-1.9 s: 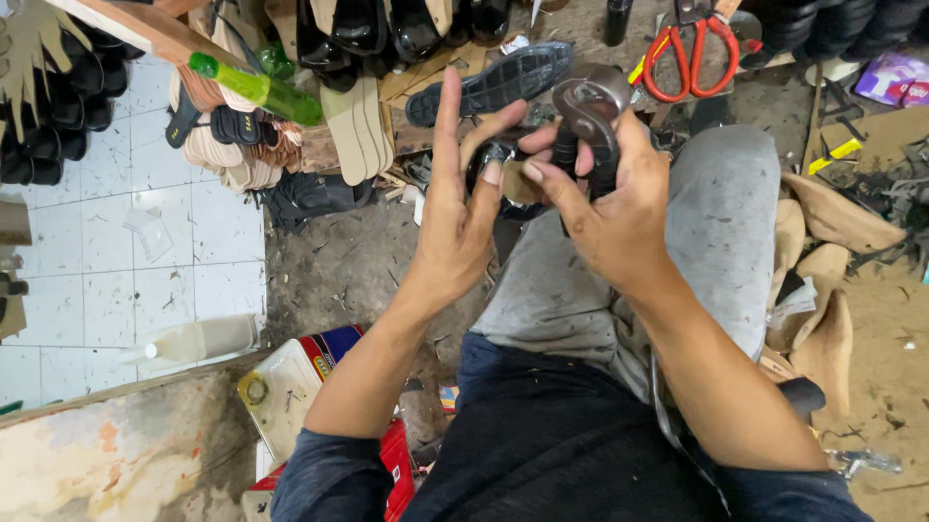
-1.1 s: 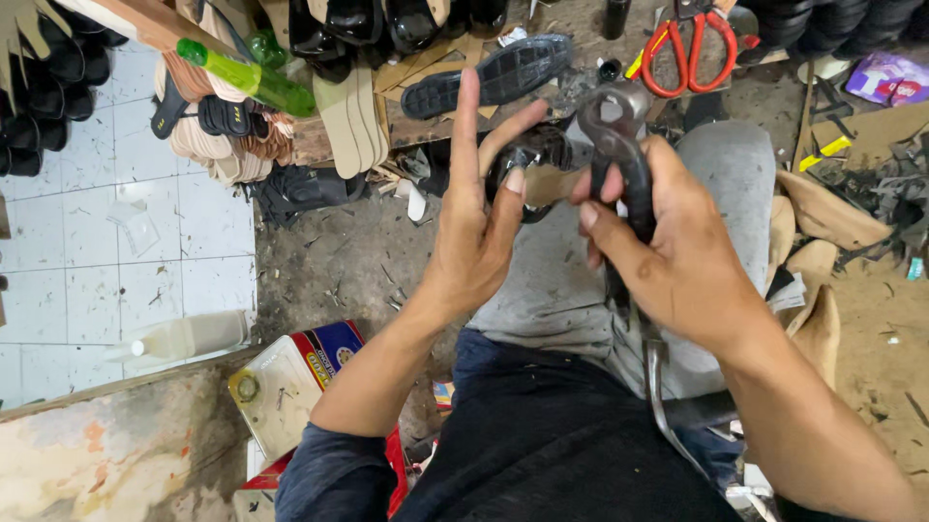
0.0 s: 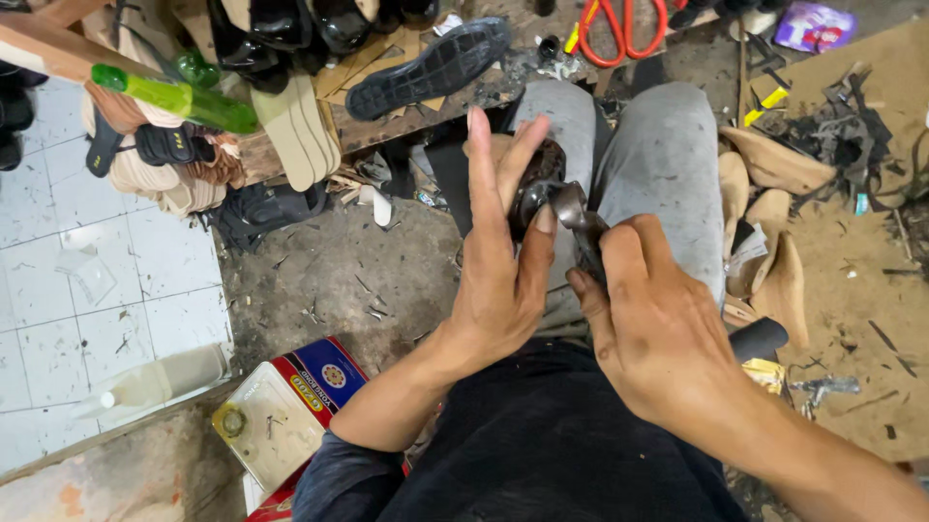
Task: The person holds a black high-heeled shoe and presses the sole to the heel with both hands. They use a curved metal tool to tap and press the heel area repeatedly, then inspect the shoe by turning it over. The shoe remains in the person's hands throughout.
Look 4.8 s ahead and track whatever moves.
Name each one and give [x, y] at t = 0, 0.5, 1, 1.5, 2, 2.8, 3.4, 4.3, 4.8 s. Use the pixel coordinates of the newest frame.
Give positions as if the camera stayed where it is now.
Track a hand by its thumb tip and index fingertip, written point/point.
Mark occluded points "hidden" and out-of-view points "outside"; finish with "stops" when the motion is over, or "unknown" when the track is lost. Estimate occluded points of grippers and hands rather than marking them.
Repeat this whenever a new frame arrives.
black shoe on a wooden last: [534, 177] [486, 147] [524, 130] [525, 133] [551, 151] [522, 128] [517, 130] [510, 143] [508, 152]
metal lasting pincers: [581, 229] [526, 210] [556, 208] [578, 201] [592, 211] [544, 197] [525, 190] [577, 161] [583, 151]
left hand: [544, 212]/[471, 133] [479, 177]/[394, 90] [511, 167]/[434, 77] [499, 159]/[435, 65] [545, 194]/[488, 95] [485, 178]/[432, 60] [480, 156]/[436, 55] [496, 176]/[446, 79] [492, 179]/[445, 80]
right hand: [581, 277]/[606, 251] [514, 225]/[526, 196] [547, 226]/[561, 199] [617, 247]/[602, 203] [684, 265]/[652, 231] [570, 225]/[578, 201] [555, 223]/[558, 211] [515, 167]/[546, 138] [564, 200]/[562, 170]

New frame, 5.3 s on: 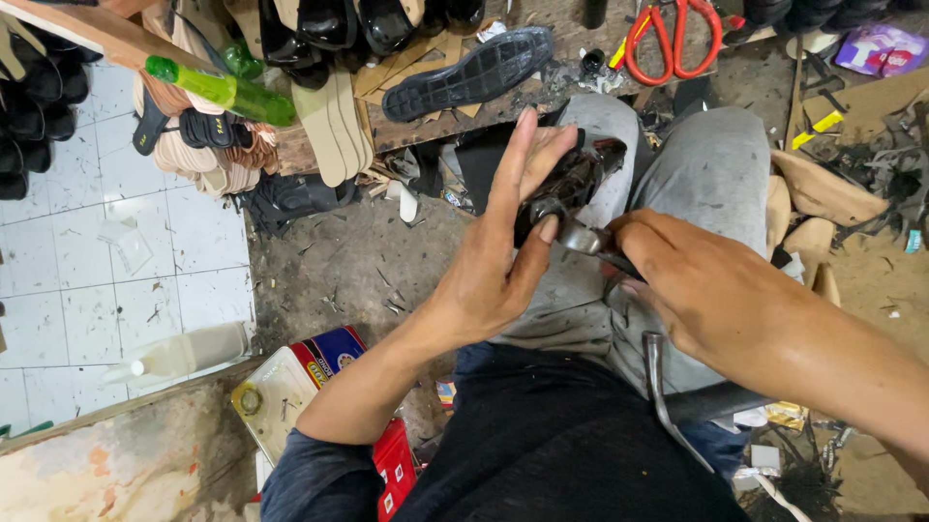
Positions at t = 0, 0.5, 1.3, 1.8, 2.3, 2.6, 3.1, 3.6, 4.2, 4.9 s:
black shoe on a wooden last: [572, 177] [568, 179] [567, 178] [562, 184] [574, 186] [578, 180] [593, 162] [542, 126] [556, 139] [586, 134]
metal lasting pincers: [598, 246] [591, 240] [577, 235] [570, 244] [575, 250] [580, 245] [620, 244] [613, 167] [580, 145] [718, 236]
left hand: [548, 226]/[517, 123] [539, 220]/[503, 122] [522, 222]/[509, 116] [521, 228]/[498, 130] [532, 237]/[511, 130] [542, 233]/[511, 118] [547, 201]/[530, 86] [511, 120]/[446, 10] [481, 128]/[487, 3] [485, 90]/outside
right hand: [632, 297]/[635, 258] [605, 286]/[633, 252] [616, 276]/[610, 255] [570, 270]/[594, 243] [577, 291]/[593, 249] [593, 284]/[596, 241] [588, 251]/[616, 272] [625, 210]/[589, 188] [578, 162]/[579, 170] [581, 178]/[593, 177]

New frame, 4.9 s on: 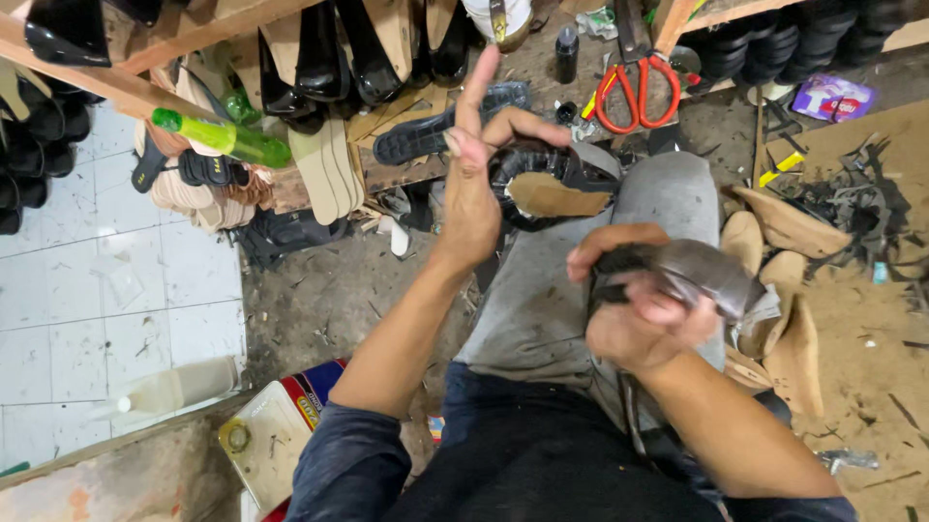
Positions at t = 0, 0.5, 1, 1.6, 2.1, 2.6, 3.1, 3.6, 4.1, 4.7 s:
black shoe on a wooden last: [552, 186] [534, 183] [526, 162] [516, 188] [492, 166] [465, 181] [449, 184] [453, 187] [472, 245] [479, 233]
metal lasting pincers: [675, 276] [609, 209] [562, 186] [536, 173] [527, 290] [688, 191] [688, 106] [641, 58] stops
left hand: [459, 150]/[492, 54] [429, 136]/[477, 58] [507, 101]/[540, 70] [531, 174]/[518, 113] [496, 139]/[473, 71] [460, 143]/[450, 106] [431, 138]/[438, 127] [435, 150]/[445, 134] [485, 285]/[483, 221] [436, 245]/[465, 194]
right hand: [550, 223]/[563, 221] [578, 219]/[564, 192] [562, 210]/[556, 221] [573, 211]/[574, 208] [541, 301]/[555, 316] [681, 203]/[681, 218] [679, 126]/[699, 117] [632, 102]/[652, 69] [637, 141]/[643, 138] [654, 139]/[661, 139]

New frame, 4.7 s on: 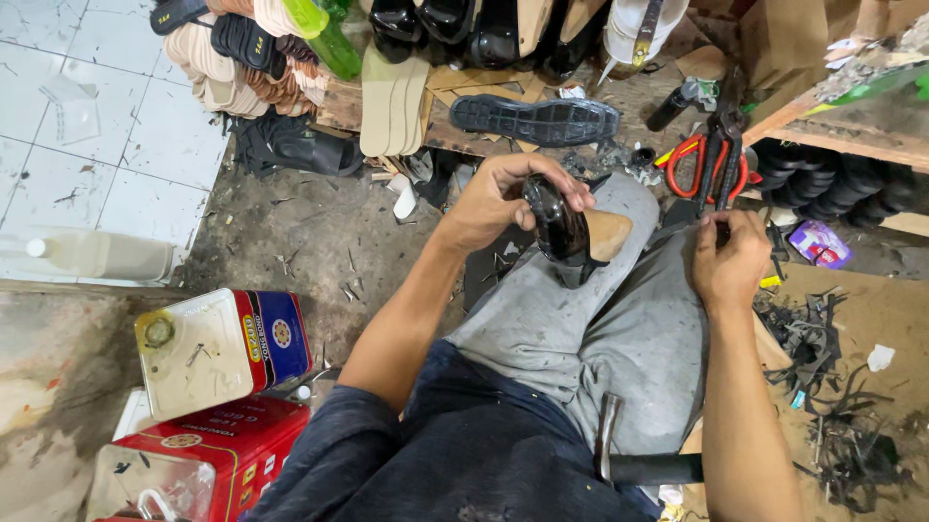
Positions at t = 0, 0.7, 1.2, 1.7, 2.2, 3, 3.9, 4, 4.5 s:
black shoe on a wooden last: [569, 232] [569, 320] [563, 248] [543, 254] [548, 250] [610, 214] [617, 214] stops
black rubber sole: [533, 119] [533, 119] [533, 119] [528, 118] [644, 74] [839, 317] [632, 256] stops
left hand: [529, 226]/[566, 191] [573, 274]/[600, 268] [576, 273]/[560, 218] [571, 282]/[558, 227] [568, 268]/[562, 213] [632, 209]/[627, 148] [644, 218]/[653, 155] [643, 215]/[654, 157] [641, 210]/[651, 161]
right hand: [708, 217]/[713, 220] [701, 219]/[706, 217] [657, 189]/[662, 182] [571, 150]/[599, 111] [678, 120]/[703, 102] [924, 346]/[813, 278] [636, 258]/[642, 242] stops

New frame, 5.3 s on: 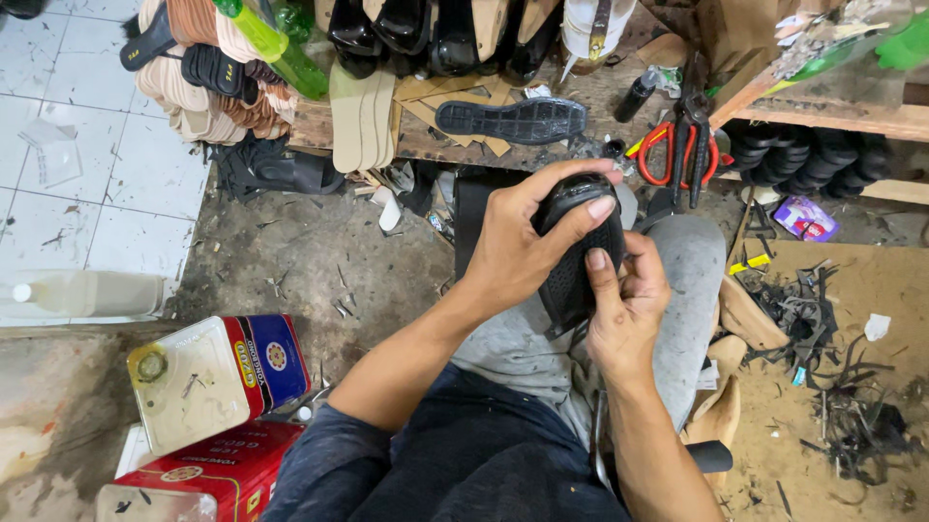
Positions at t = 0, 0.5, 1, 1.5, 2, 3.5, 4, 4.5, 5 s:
black shoe on a wooden last: [581, 220] [563, 221] [517, 216] [511, 208] [518, 217] [608, 338] [604, 334] [612, 330] [646, 341]
black rubber sole: [581, 258] [563, 246] [516, 221] [512, 211] [518, 221] [600, 364] [598, 361] [604, 354] [626, 392]
left hand: [601, 207]/[608, 169] [589, 213]/[585, 152] [507, 143]/[521, 117] [501, 140]/[511, 115] [525, 212]/[504, 153] [600, 330]/[594, 306] [598, 326]/[589, 306] [616, 329]/[611, 268] [672, 378]/[669, 283]
right hand: [593, 255]/[600, 242] [581, 238]/[585, 226] [533, 243]/[549, 271] [529, 230]/[551, 265] [537, 248]/[549, 267] [629, 347]/[651, 333] [627, 342]/[648, 329] [632, 339]/[686, 259] [677, 376]/[681, 336]

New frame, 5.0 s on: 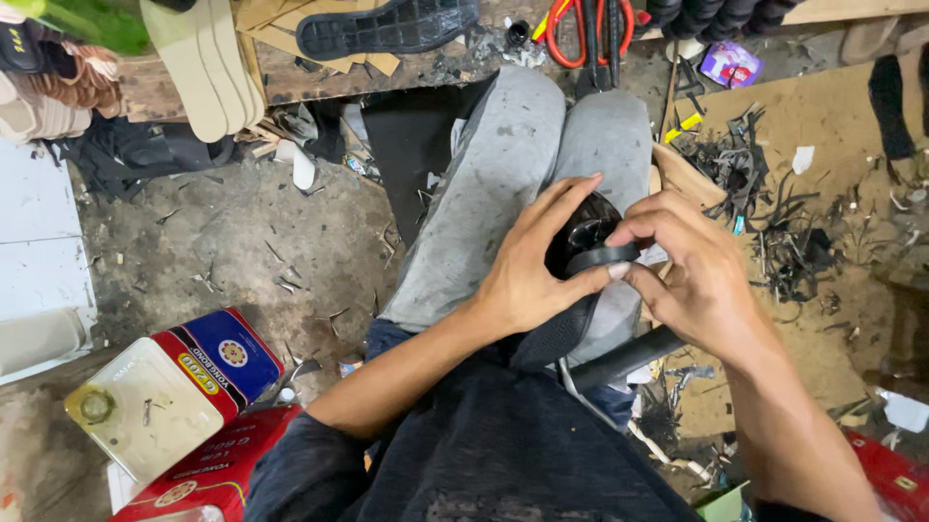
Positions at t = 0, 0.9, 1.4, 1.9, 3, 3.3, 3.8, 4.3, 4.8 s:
black shoe on a wooden last: [584, 244] [624, 180] [615, 165] [611, 166] [533, 154] [546, 151] [540, 154] [558, 156] [571, 159]
black rubber sole: [573, 302] [622, 223] [614, 213] [612, 217] [538, 179] [555, 176] [549, 175] [560, 184] [580, 185]
left hand: [616, 274]/[596, 174] [638, 240]/[638, 145] [642, 247]/[675, 157] [644, 233]/[656, 177] [521, 185]/[506, 132] [526, 191]/[507, 137] [523, 183]/[501, 144] [549, 197]/[546, 149] [558, 190]/[554, 152]
right hand: [620, 270]/[616, 230] [629, 247]/[700, 199] [636, 216]/[674, 200] [633, 220]/[665, 197] [542, 196]/[575, 151] [542, 192]/[560, 177] [537, 181]/[563, 158] [578, 197]/[597, 184] [585, 200]/[617, 173]

